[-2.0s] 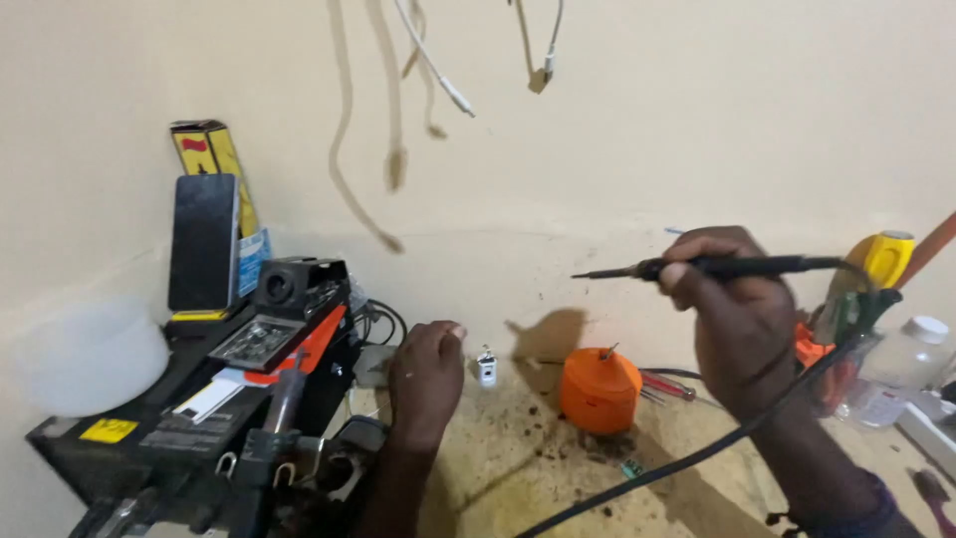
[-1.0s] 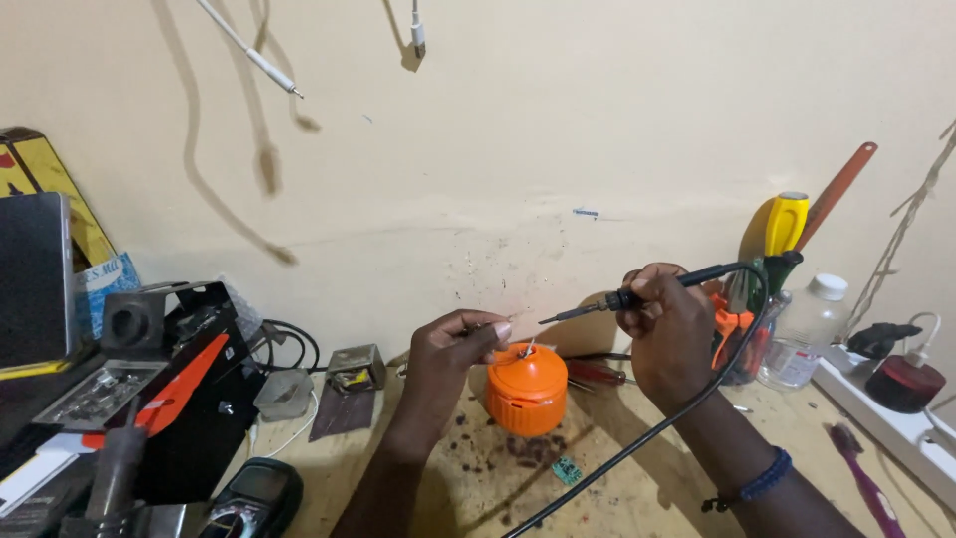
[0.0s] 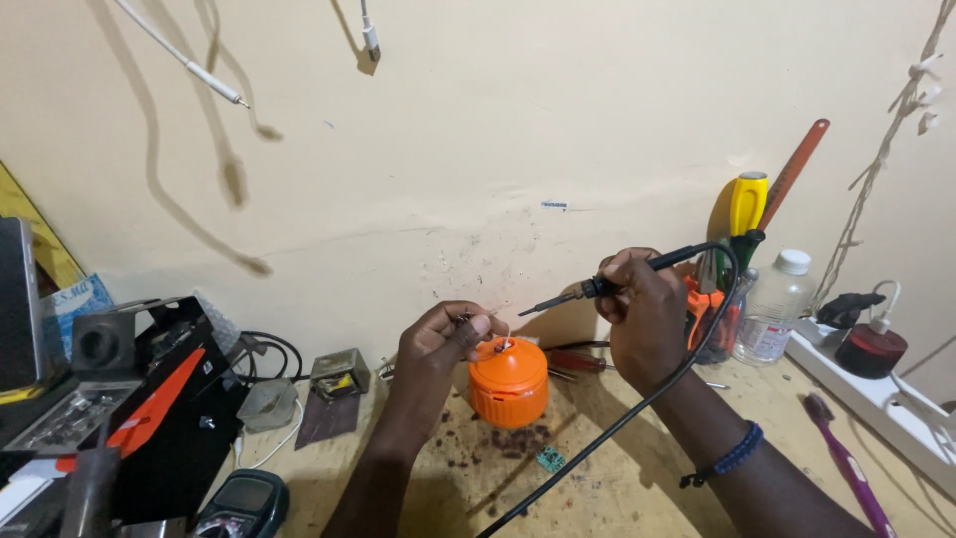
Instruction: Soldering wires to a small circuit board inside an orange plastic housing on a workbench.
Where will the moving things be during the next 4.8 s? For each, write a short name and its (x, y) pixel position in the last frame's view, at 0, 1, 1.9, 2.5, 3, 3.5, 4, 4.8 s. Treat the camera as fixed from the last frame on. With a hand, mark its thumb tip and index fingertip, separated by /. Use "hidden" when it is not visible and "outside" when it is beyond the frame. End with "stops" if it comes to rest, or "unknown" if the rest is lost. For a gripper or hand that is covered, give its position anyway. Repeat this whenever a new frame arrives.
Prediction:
short thin piece of solder wire: (496, 311) (503, 340) (501, 332) (505, 337) (506, 335) (495, 311) (501, 326) (504, 328)
left hand: (484, 316)/(491, 313) (502, 344)/(498, 333) (496, 336)/(497, 326) (497, 343)/(504, 329) (499, 344)/(503, 329) (486, 319)/(490, 310) (489, 326)/(498, 319) (494, 329)/(502, 321)

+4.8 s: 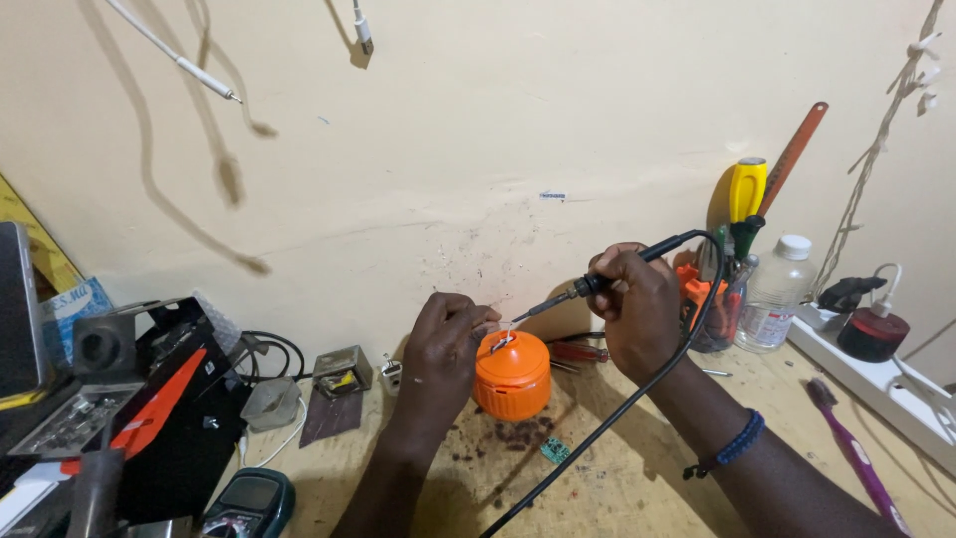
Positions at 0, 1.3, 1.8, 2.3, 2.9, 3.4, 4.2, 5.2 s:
black corded soldering iron: (599, 279) (600, 281) (600, 280) (600, 281) (599, 281) (603, 276) (594, 281) (578, 256)
left hand: (490, 323)/(499, 316) (488, 323)/(497, 318) (490, 324)/(497, 317) (491, 325)/(498, 319) (491, 324)/(498, 315) (478, 325)/(480, 318) (455, 337)/(476, 321) (498, 331)/(496, 320)
right hand: (603, 264)/(604, 265) (600, 265)/(603, 266) (601, 264)/(604, 265) (601, 264)/(603, 265) (600, 265)/(603, 265) (608, 262)/(612, 263) (597, 268)/(599, 269) (566, 260)/(579, 242)

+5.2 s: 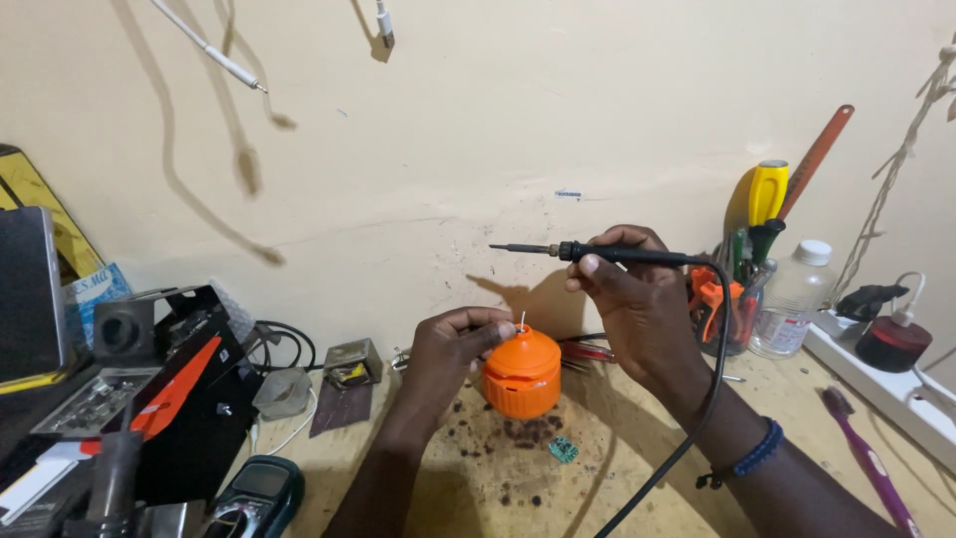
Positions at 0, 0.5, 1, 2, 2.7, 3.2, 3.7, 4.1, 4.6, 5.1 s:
black corded soldering iron: (597, 253) (565, 282) (551, 295) (550, 299) (549, 296) (550, 298) (551, 300) (549, 300) (556, 300) (549, 305)
left hand: (514, 326)/(512, 315) (520, 326)/(516, 317) (517, 330)/(516, 323) (496, 325)/(509, 318) (516, 349)/(521, 331) (521, 337)/(514, 319) (521, 336)/(520, 318) (515, 333)/(514, 343) (515, 330)/(521, 335) (508, 326)/(517, 328)
right hand: (585, 257)/(599, 239) (529, 303)/(523, 277) (513, 331)/(511, 294) (521, 332)/(517, 294) (519, 325)/(513, 293) (522, 323)/(519, 291) (525, 324)/(523, 292) (521, 328)/(520, 293) (528, 320)/(525, 296) (531, 325)/(519, 303)

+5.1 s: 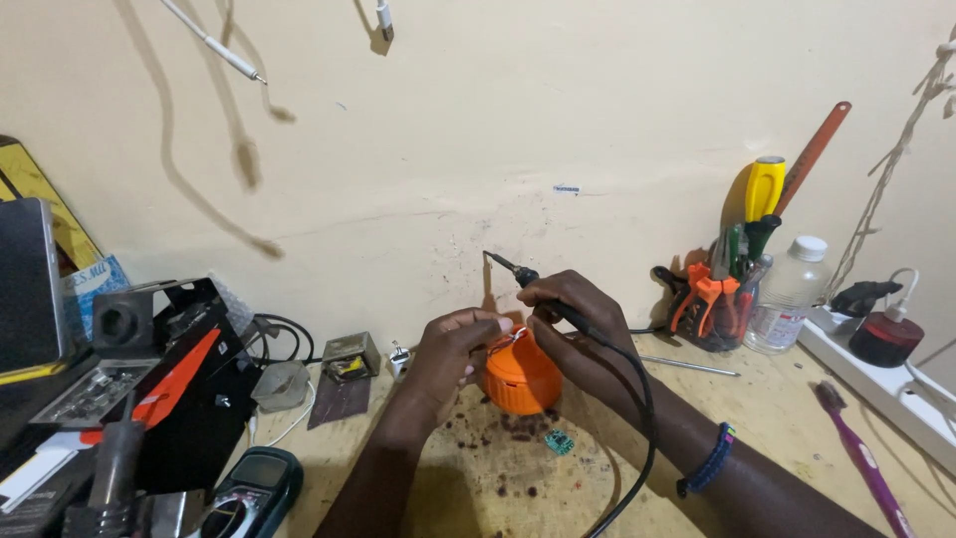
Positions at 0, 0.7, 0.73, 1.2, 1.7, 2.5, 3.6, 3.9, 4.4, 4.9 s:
black corded soldering iron: (548, 299) (593, 268) (593, 268) (608, 265) (612, 269) (611, 278) stops
short thin piece of solder wire: hidden (473, 344) (473, 344) (484, 323) (498, 298) (511, 325) stops
left hand: (508, 320)/(516, 322) (462, 333)/(449, 303) (460, 330)/(450, 303) (465, 307)/(474, 290) (484, 312)/(486, 300) (503, 332)/(501, 312) (513, 335)/(509, 315) stops
right hand: (530, 319)/(519, 296) (577, 269)/(579, 248) (578, 269)/(579, 250) (599, 260)/(593, 256) (611, 259)/(600, 260) (610, 262)/(599, 270) stops

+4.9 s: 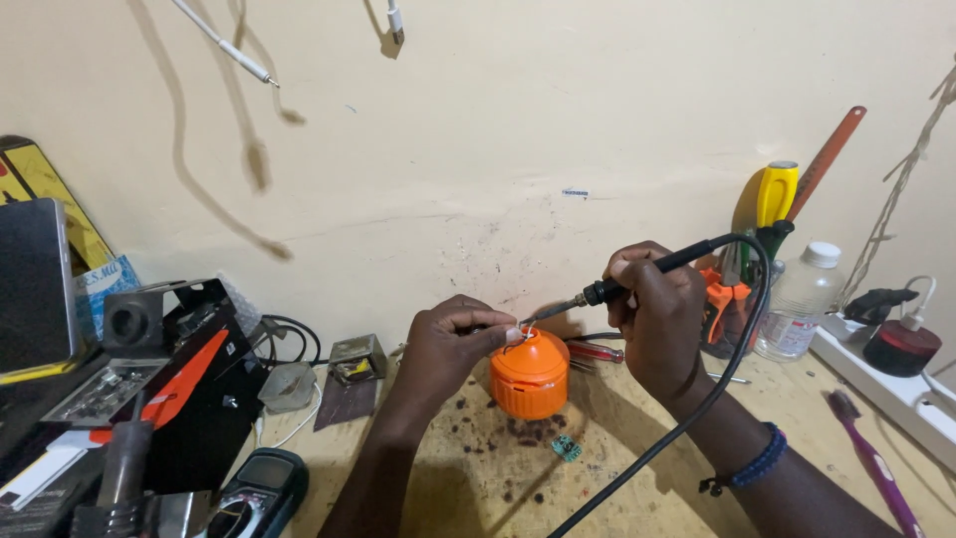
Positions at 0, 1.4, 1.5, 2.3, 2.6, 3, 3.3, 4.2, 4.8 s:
black corded soldering iron: (620, 284) (620, 281) (620, 281) (620, 281) (620, 277) (617, 276) (604, 281) (565, 244) (571, 269)
short thin piece of solder wire: (523, 327) (523, 327) (523, 327) (518, 324) (503, 304) hidden hidden hidden hidden
left hand: (518, 335)/(515, 317) (521, 338)/(515, 318) (521, 338)/(517, 318) (511, 331)/(510, 311) (494, 328)/(495, 305) (480, 336)/(481, 330) (484, 353)/(489, 341) (471, 335)/(476, 328) (476, 339)/(481, 334)
right hand: (618, 264)/(604, 273) (618, 263)/(605, 272) (618, 263)/(604, 273) (618, 263)/(603, 272) (622, 258)/(606, 264) (617, 257)/(603, 265) (603, 264)/(592, 273) (572, 216)/(558, 240) (576, 239)/(567, 260)

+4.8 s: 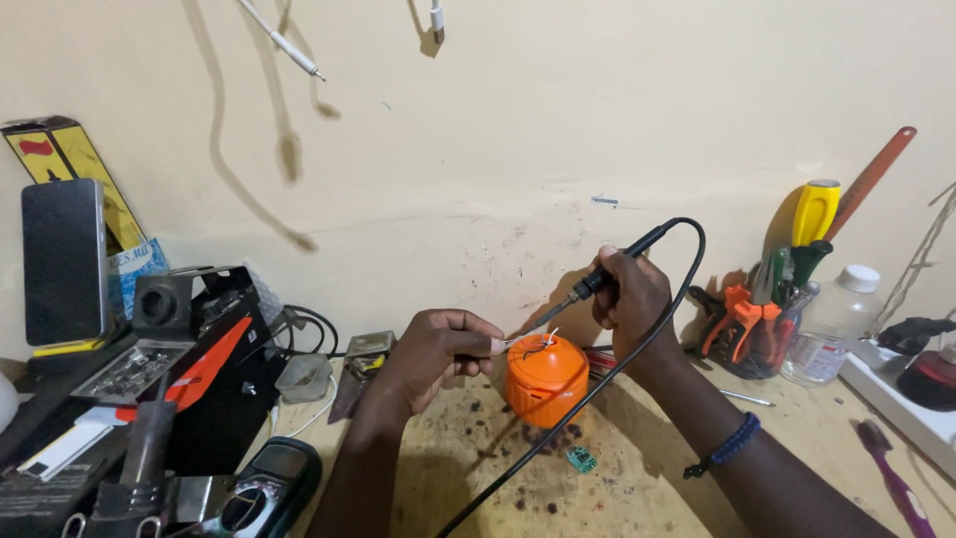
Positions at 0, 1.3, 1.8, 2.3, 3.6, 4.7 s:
black corded soldering iron: (596, 278) (596, 277) (596, 278) (596, 278) (595, 277) (624, 261)
left hand: (496, 344)/(501, 339) (496, 344)/(503, 338) (495, 343)/(503, 336) (494, 343)/(504, 334) (496, 344)/(502, 336) (502, 368)/(507, 364)
right hand: (604, 248)/(592, 269) (600, 248)/(590, 269) (601, 247)/(591, 270) (600, 248)/(590, 269) (598, 249)/(591, 268) (637, 231)/(616, 252)

